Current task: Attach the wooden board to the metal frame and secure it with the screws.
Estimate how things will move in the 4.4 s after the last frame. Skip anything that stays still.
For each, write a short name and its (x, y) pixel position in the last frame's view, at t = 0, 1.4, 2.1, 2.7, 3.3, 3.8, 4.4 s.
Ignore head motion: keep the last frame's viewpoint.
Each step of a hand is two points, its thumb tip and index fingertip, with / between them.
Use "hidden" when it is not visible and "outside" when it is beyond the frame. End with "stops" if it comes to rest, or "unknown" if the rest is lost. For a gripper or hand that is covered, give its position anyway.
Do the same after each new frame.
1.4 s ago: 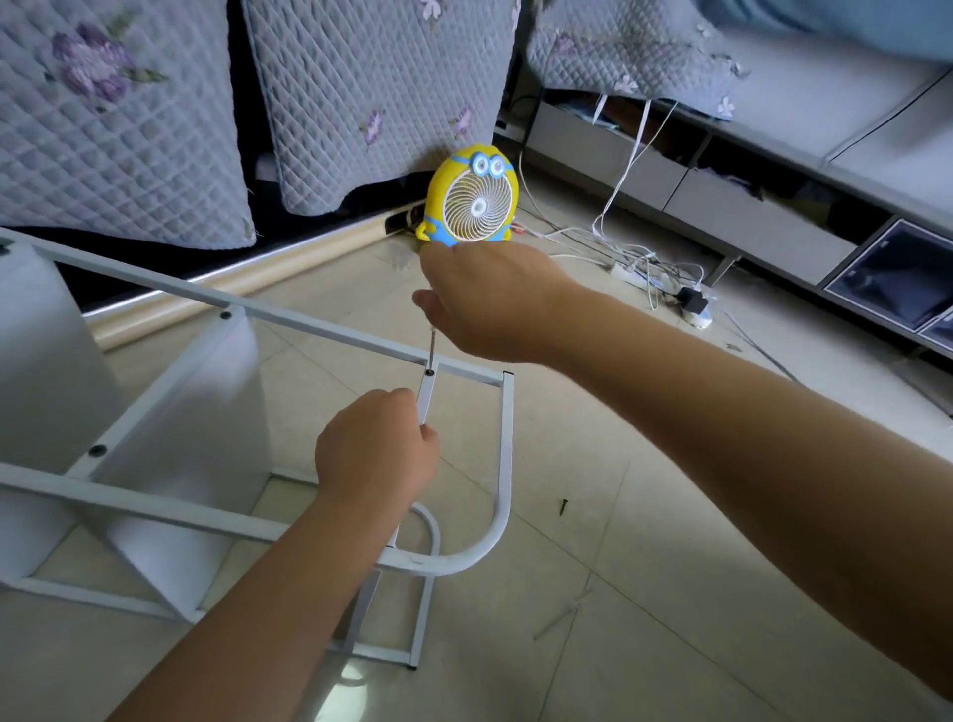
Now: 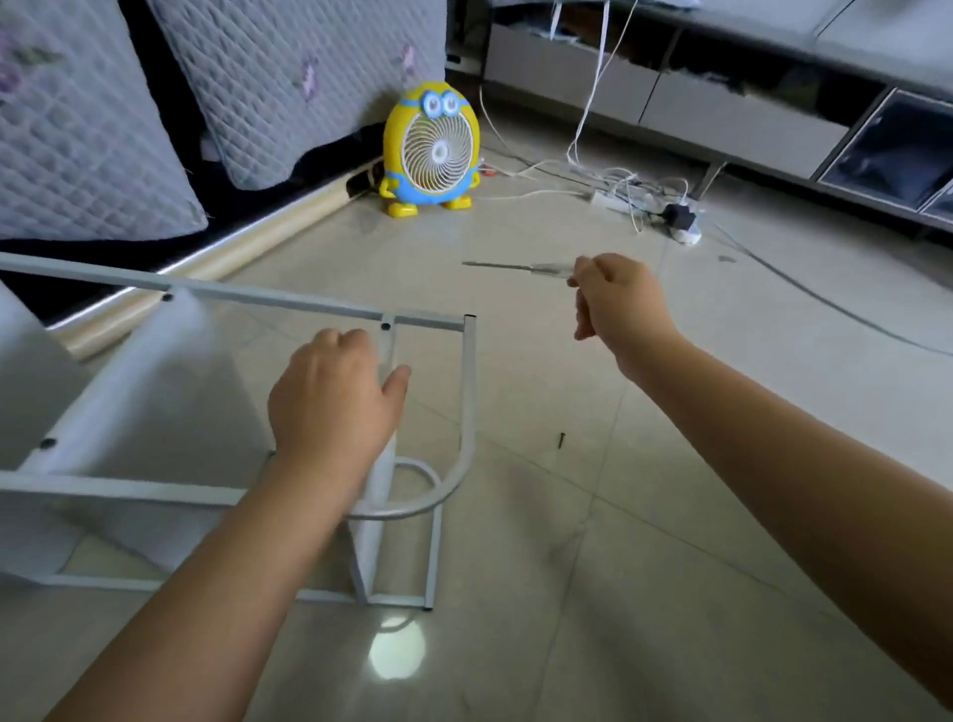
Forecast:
white metal-frame shelf with wooden boards: (179, 439) (251, 398) (139, 442) (103, 471) (101, 466) (79, 481) (67, 497)
clear-handled screwdriver: (539, 269) (525, 482) stops
black screw: (561, 441) hidden (486, 345) (363, 460) (359, 463) (356, 467) (352, 472)
left hand: (395, 356)/(356, 360) (457, 347)/(457, 329) (373, 374)/(344, 371) (358, 501)/(332, 511) (360, 509)/(341, 497) (357, 513)/(340, 484) (334, 508)/(311, 492)
right hand: (581, 262)/(570, 290) (564, 453)/(563, 446) (499, 335)/(492, 326) (369, 446)/(357, 450) (327, 449)/(340, 450) (330, 454)/(358, 459) (319, 461)/(357, 454)

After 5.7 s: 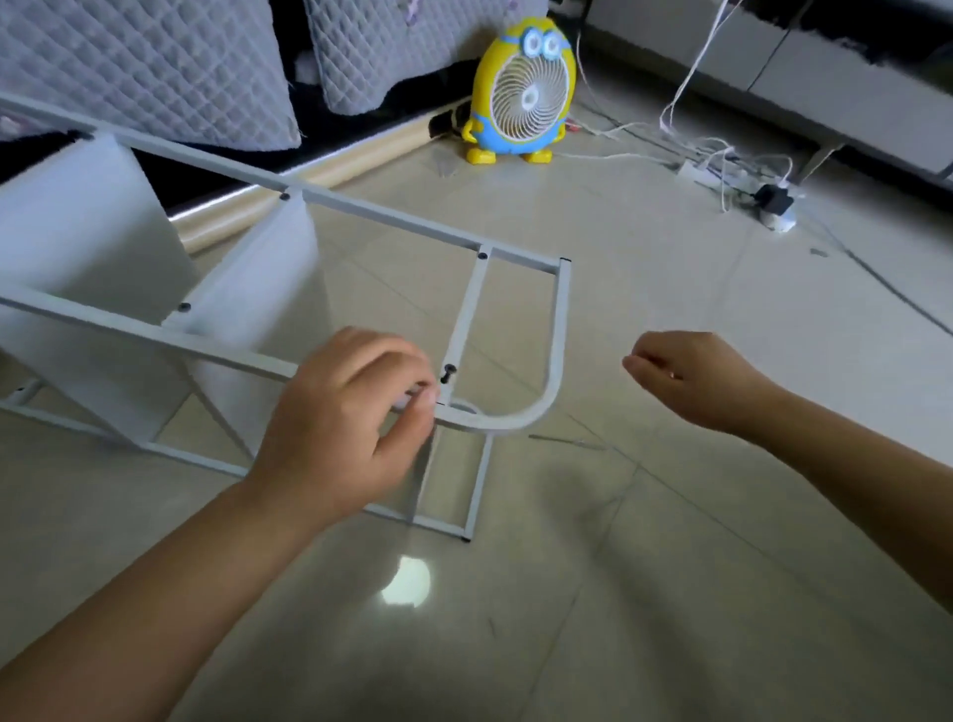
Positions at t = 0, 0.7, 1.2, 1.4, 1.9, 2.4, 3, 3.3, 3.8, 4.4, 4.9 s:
white metal-frame shelf with wooden boards: (253, 335) (339, 313) (324, 308) (312, 312) (248, 339) (234, 348) (232, 349) (224, 340) (219, 340) (225, 344) (226, 343)
clear-handled screwdriver: (573, 442) (575, 439) (628, 374) (679, 328) (536, 280) (494, 309) (483, 315) (468, 309) (455, 299) (470, 304) (482, 299)
black screw: (448, 374) (448, 374) (448, 374) (447, 373) (442, 372) (446, 369) (441, 372) (427, 383) (429, 374) stops
left hand: (425, 369)/(420, 381) (546, 311)/(552, 262) (569, 296)/(552, 270) (540, 324)/(504, 335) (453, 381)/(433, 396) (462, 361)/(444, 363) (448, 379)/(431, 396) (441, 382)/(414, 405) (451, 375)/(443, 384) (445, 371)/(441, 390) (447, 374)/(442, 397)
right hand: (620, 354)/(645, 381) (587, 453)/(580, 433) (635, 372)/(624, 375) (691, 331)/(690, 336) (581, 211)/(571, 250) (549, 223)/(542, 254) (539, 229)/(532, 261) (500, 218)/(506, 247) (500, 207)/(500, 243) (506, 217)/(513, 248) (501, 214)/(518, 248)

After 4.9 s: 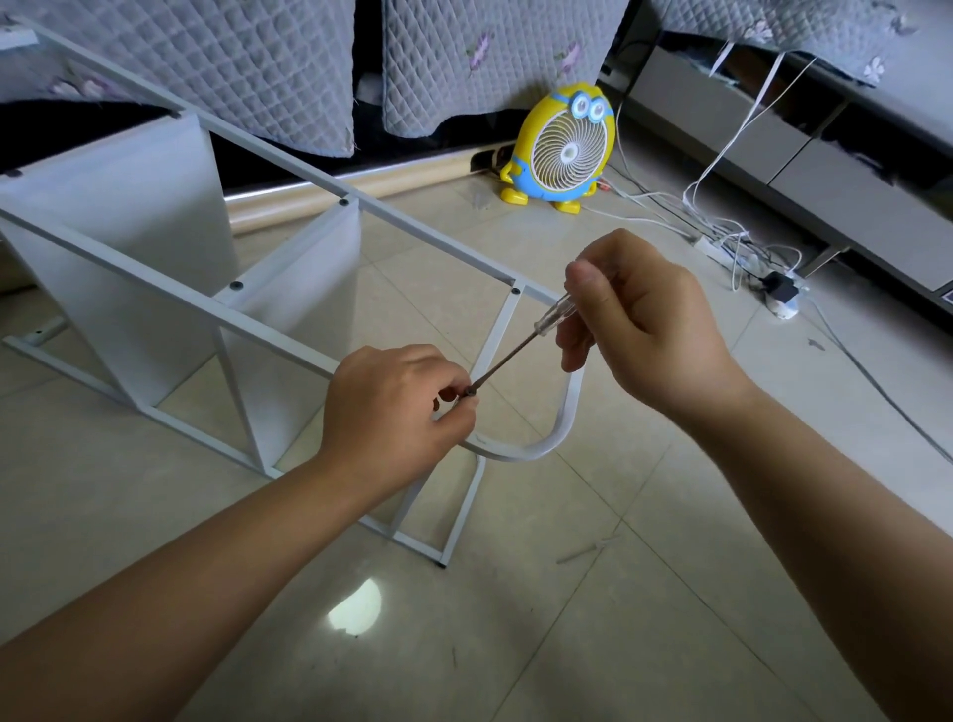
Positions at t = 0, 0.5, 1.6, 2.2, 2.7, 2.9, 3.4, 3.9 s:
white metal-frame shelf with wooden boards: (286, 325) (292, 314) (297, 282) (301, 293) (327, 284) stops
clear-handled screwdriver: (541, 327) (526, 324) (515, 323) (530, 321) (562, 299) (547, 292) (566, 291) (562, 299)
black screw: (468, 392) (471, 395) (468, 408) (474, 395) (514, 362) stops
left hand: (475, 392)/(462, 414) (458, 435)/(425, 424) (427, 450)/(404, 450) (444, 436)/(433, 429) (491, 390)/(470, 387) (494, 389)/(467, 387) (495, 390)/(458, 389) (493, 389)/(453, 391)
right hand: (560, 257)/(571, 290) (528, 221)/(552, 263) (510, 255)/(508, 299) (556, 234)/(578, 297) (589, 241)/(562, 248) (558, 228)/(558, 254) (559, 252)/(574, 260) (560, 253)/(586, 285)

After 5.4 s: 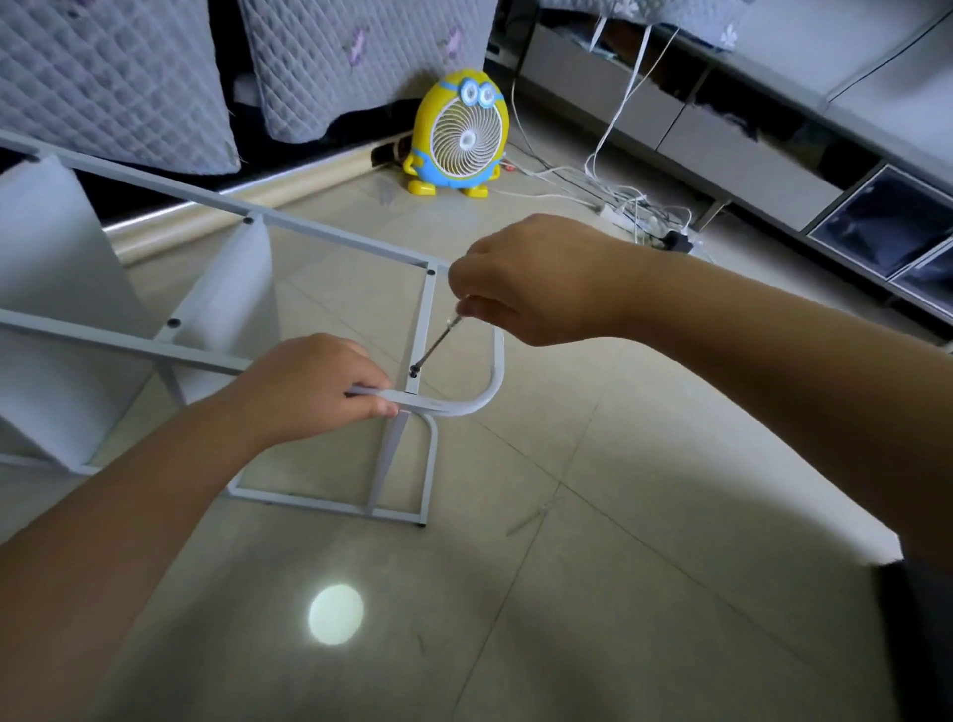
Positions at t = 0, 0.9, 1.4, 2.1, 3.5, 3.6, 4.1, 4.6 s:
clear-handled screwdriver: (453, 323) (425, 305) (442, 308) (423, 328) (427, 340) (431, 331) (440, 328) (434, 324)
left hand: (401, 405)/(361, 403) (406, 389)/(384, 396) (403, 391)/(369, 402) (391, 402)/(376, 391) (410, 389)/(377, 387) (411, 389)/(381, 386) (403, 393)/(372, 393) (406, 380)/(359, 392)
right hand: (443, 299)/(470, 291) (406, 272)/(415, 265) (425, 269)/(443, 261) (418, 267)/(452, 281) (416, 319)/(440, 301) (413, 301)/(442, 288) (429, 306)/(439, 291) (425, 284)/(453, 290)

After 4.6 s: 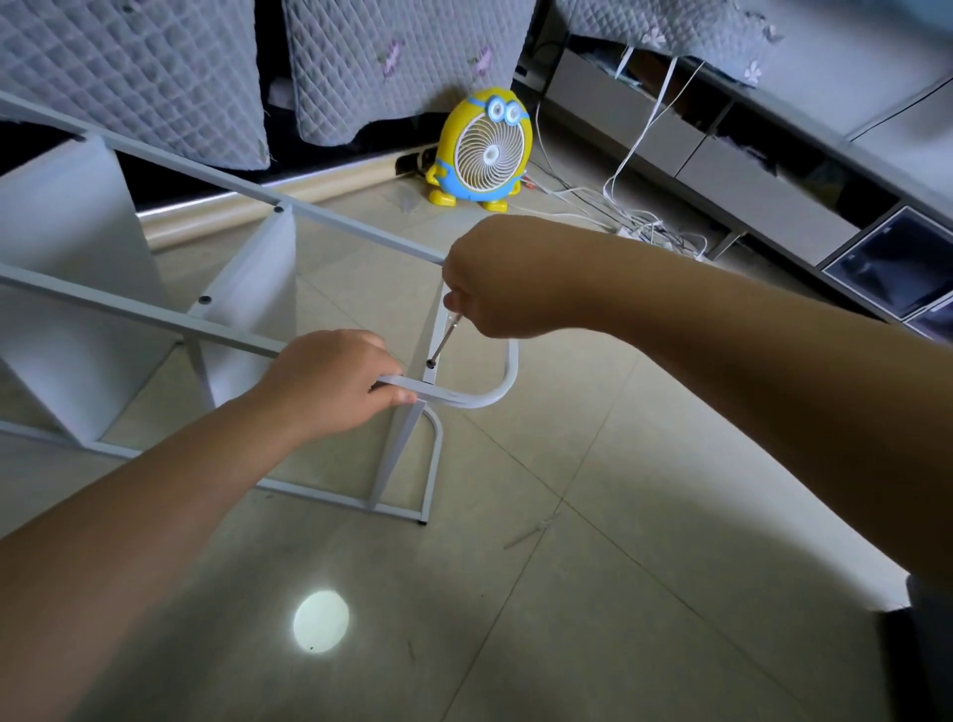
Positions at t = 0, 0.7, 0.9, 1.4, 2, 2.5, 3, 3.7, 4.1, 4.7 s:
white metal-frame shelf with wooden boards: (243, 317) (246, 315) (250, 314) (249, 318) (254, 320) (252, 320) (253, 324) (269, 329) (294, 339) (307, 339)
clear-handled screwdriver: (453, 325) (464, 312) (464, 319) (475, 312) (455, 326) (465, 323) (462, 330) (553, 439) (543, 513) (534, 507)
left hand: (419, 380)/(372, 389) (413, 388)/(365, 394) (414, 389)/(363, 399) (413, 385)/(371, 400) (427, 376)/(382, 390) (423, 376)/(384, 392) (429, 374)/(388, 388) (455, 394)/(449, 328) (445, 367)/(462, 349) (443, 369)/(463, 356)
right hand: (447, 285)/(474, 293) (462, 283)/(458, 283) (458, 278)/(468, 280) (473, 292)/(473, 287) (458, 264)/(483, 268) (465, 295)/(464, 293) (469, 273)/(490, 282) (566, 451)/(551, 461) (549, 521)/(552, 524) (549, 502)/(543, 511)

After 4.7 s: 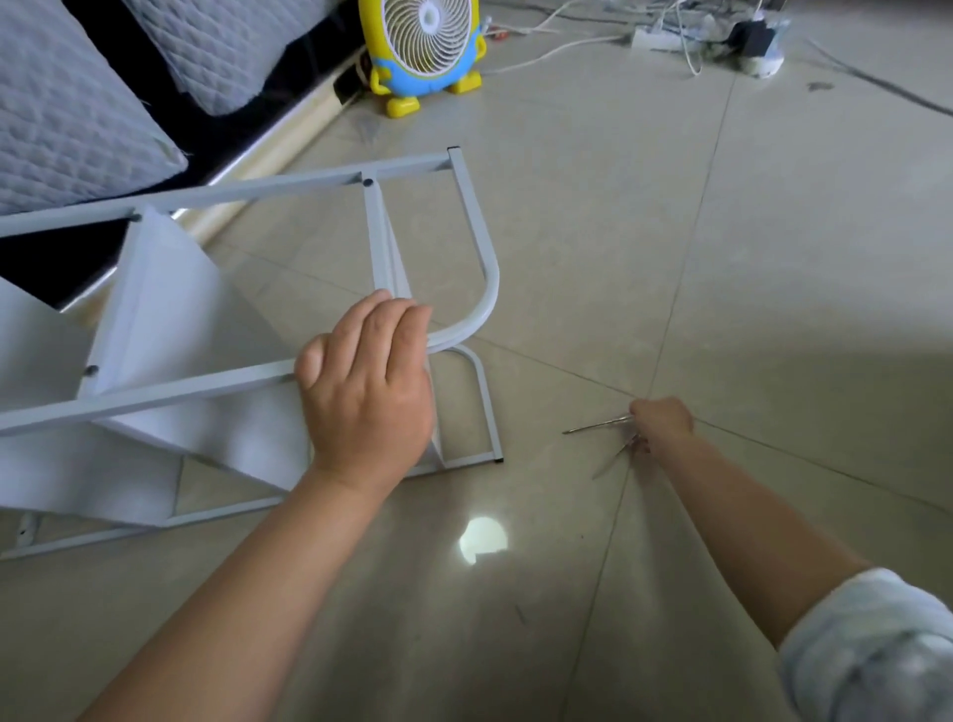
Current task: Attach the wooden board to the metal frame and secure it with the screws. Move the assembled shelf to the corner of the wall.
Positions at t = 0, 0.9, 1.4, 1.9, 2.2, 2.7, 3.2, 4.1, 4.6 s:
white metal-frame shelf with wooden boards: (194, 372) (128, 367) (93, 317) outside outside outside outside outside hidden
clear-handled screwdriver: (615, 421) (585, 429) (585, 429) (585, 429) (585, 429) (585, 429) (585, 429) hidden hidden
left hand: (399, 331)/(418, 304) (407, 373)/(333, 379) outside/(31, 83) unknown
right hand: (632, 410)/(628, 421) (548, 378)/(539, 381) (525, 286)/(522, 303) outside outside outside outside outside outside

